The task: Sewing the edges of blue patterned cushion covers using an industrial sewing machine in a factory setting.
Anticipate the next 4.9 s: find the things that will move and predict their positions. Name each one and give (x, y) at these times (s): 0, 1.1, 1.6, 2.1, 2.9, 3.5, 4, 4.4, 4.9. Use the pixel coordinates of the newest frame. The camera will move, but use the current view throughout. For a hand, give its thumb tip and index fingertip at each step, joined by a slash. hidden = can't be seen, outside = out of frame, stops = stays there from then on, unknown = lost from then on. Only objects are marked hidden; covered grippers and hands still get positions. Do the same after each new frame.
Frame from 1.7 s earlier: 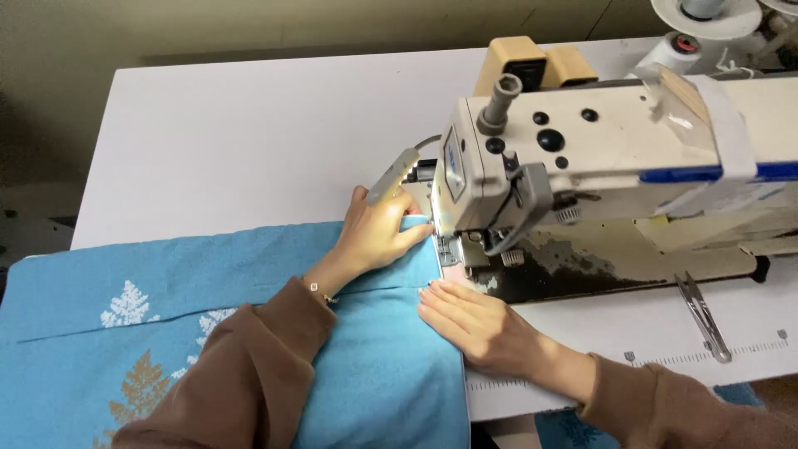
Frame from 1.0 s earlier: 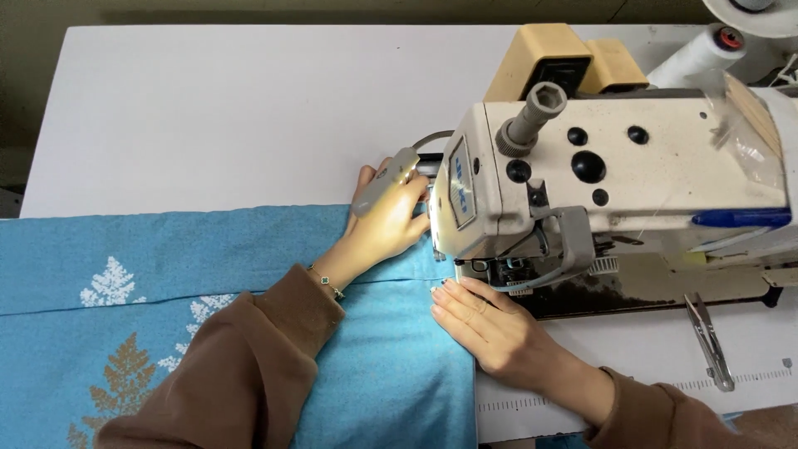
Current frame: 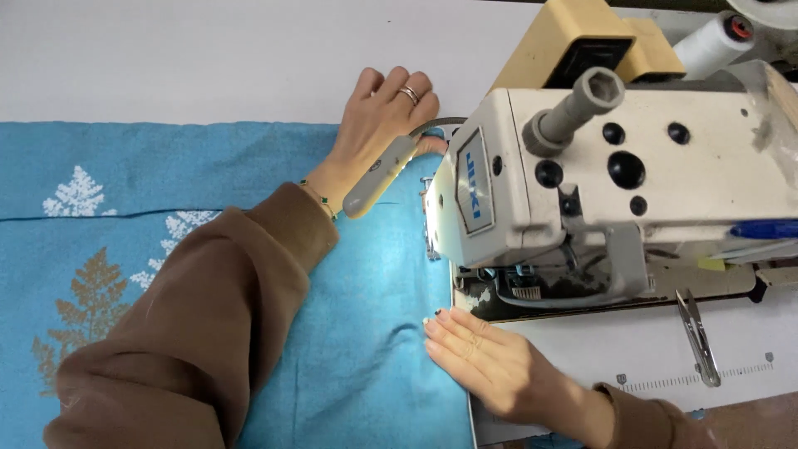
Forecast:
blue tree-print cushion cover: (162, 268) (203, 176) (203, 141) (178, 138) (155, 142) (132, 150) (129, 447) outside (282, 426)
left hand: (452, 151)/(419, 107) (437, 119)/(411, 72) (427, 48)/outside (394, 271)/(409, 264) (88, 256)/(152, 230) (39, 277)/(89, 238) outside (424, 347)/(442, 290) (401, 238)/(399, 229)
right hand: (453, 362)/(428, 344) (425, 377)/(430, 351) (431, 315)/(427, 283) (427, 312)/(427, 277) (434, 306)/(428, 285) (324, 319)/(307, 313) outside outside outside

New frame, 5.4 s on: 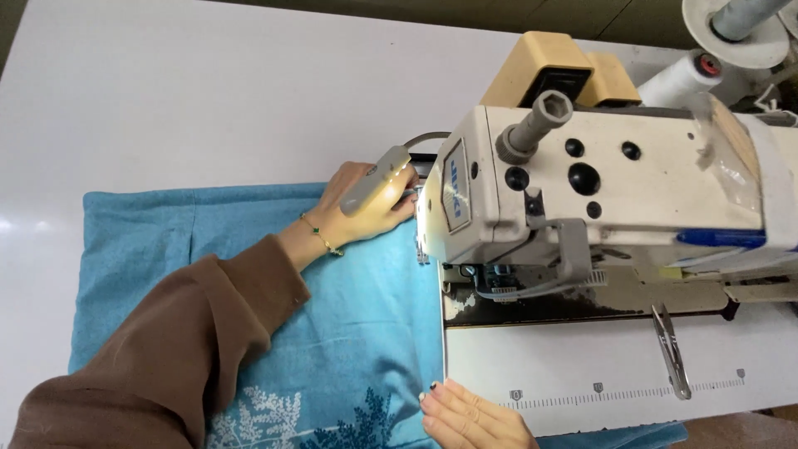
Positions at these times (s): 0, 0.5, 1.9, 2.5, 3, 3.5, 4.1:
blue tree-print cushion cover: (274, 387) (282, 288) (253, 272) (268, 147) (268, 140) (262, 136) (266, 100)
left hand: (412, 193)/(403, 190) (410, 109)/(402, 103) (413, 199)/(407, 175) (429, 114)/(410, 83) unknown
right hand: (431, 445)/(419, 421) (435, 335)/(414, 321) outside (427, 400)/(410, 376) (418, 351)/(412, 325) (424, 337)/(417, 319) (426, 300)/(419, 261)

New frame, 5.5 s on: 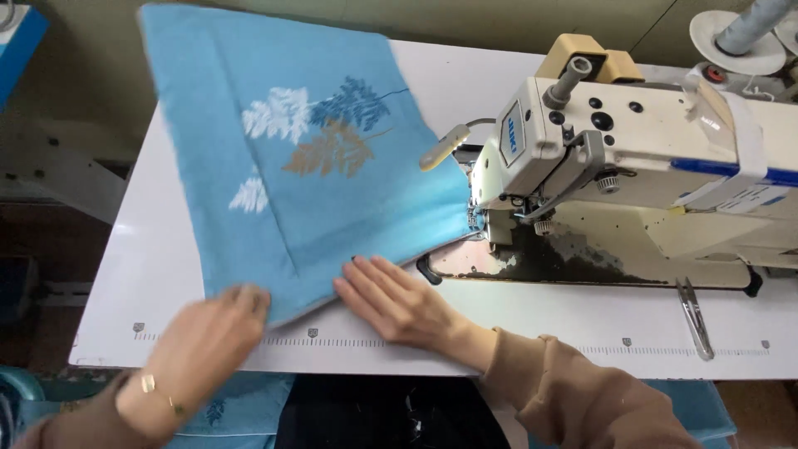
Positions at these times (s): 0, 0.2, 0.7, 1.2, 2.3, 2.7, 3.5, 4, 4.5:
blue tree-print cushion cover: (293, 162) (262, 257) (273, 282) (264, 256) (298, 171) (301, 161) (301, 152) (304, 134) (306, 122)
left hand: (243, 323)/(262, 304) (340, 436)/(326, 429) (466, 284)/(478, 244) (460, 188)/(460, 177) (474, 96)/(459, 84) (438, 198)/(447, 194) (472, 191)/(481, 163) (471, 165)/(456, 146) (470, 142)/(459, 122)
right hand: (363, 300)/(342, 285) (405, 385)/(397, 366) (474, 412)/(464, 394) (477, 387)/(462, 373) (503, 254)/(473, 236) (496, 259)/(473, 236) (475, 279)/(473, 252) (471, 277)/(473, 244) (471, 259)/(473, 252)

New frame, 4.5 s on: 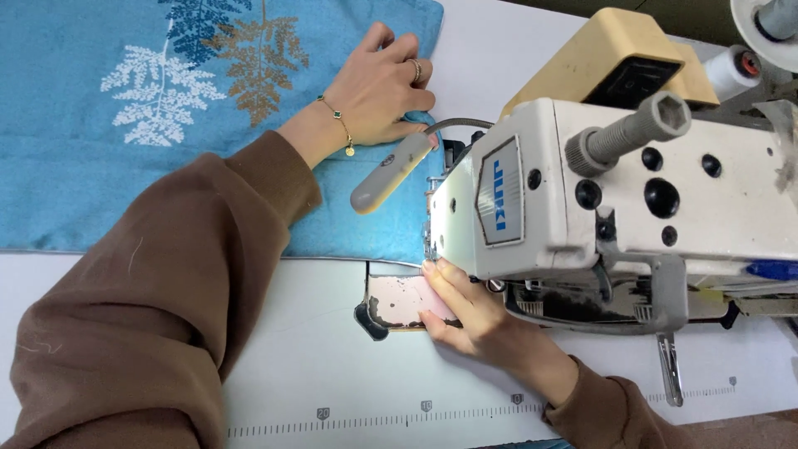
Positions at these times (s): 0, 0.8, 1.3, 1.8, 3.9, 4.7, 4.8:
blue tree-print cushion cover: (175, 106) (110, 147) outside (284, 428) (263, 325) (263, 233) (252, 213)
left hand: (432, 133)/(419, 104) (98, 267)/(161, 248) outside (414, 349)/(439, 299) (278, 286)/(263, 208) (427, 176)/(413, 152) (437, 162)/(422, 136)
right hand: (425, 310)/(428, 303) (376, 335)/(360, 326) outside outside/(429, 426) unknown

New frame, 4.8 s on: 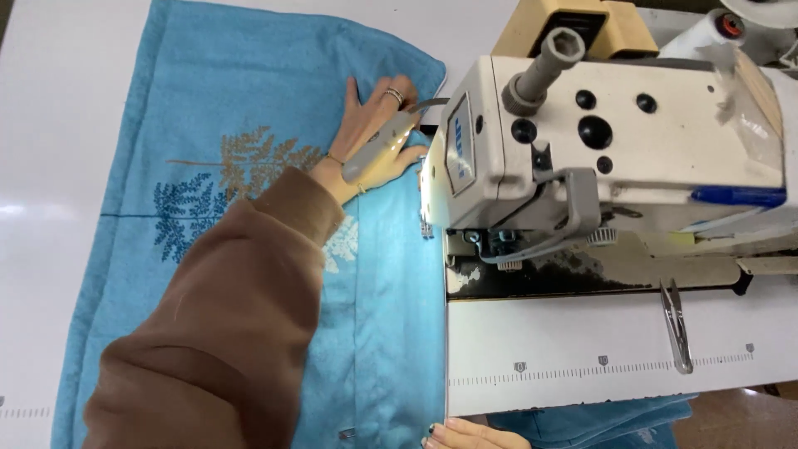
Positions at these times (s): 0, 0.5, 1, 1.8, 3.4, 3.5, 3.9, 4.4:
blue tree-print cushion cover: (262, 200) (254, 123) (263, 110) (264, 71) (157, 190) (147, 326) (228, 394) (171, 242)
left hand: (429, 145)/(414, 123) (436, 77)/(414, 42) (438, 53)/outside (437, 130)/(415, 106) (223, 416)/(216, 423) unknown
right hand: outside/(420, 443) (414, 383)/(416, 362) (412, 343)/(420, 309) (433, 282)/(422, 249) (378, 291)/(367, 285) (415, 307)/(412, 317) (438, 323)/(436, 322) (436, 307)/(423, 294)

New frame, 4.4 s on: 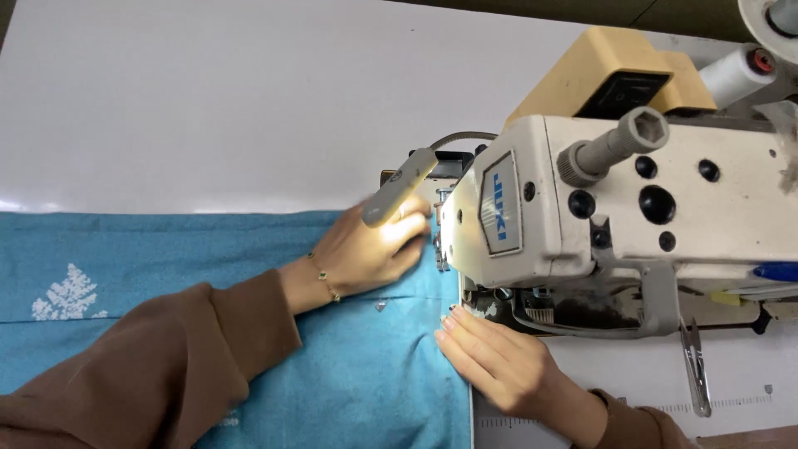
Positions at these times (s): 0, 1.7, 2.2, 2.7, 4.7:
blue tree-print cushion cover: (175, 281) (262, 409) hidden hidden outside
blue tree-print cushion cover: hidden (604, 419) (586, 403) (592, 399) outside
left hand: (417, 236)/(418, 234) (289, 306)/(281, 269) unknown
right hand: (454, 352)/(440, 336) outside outside (572, 448)/outside outside

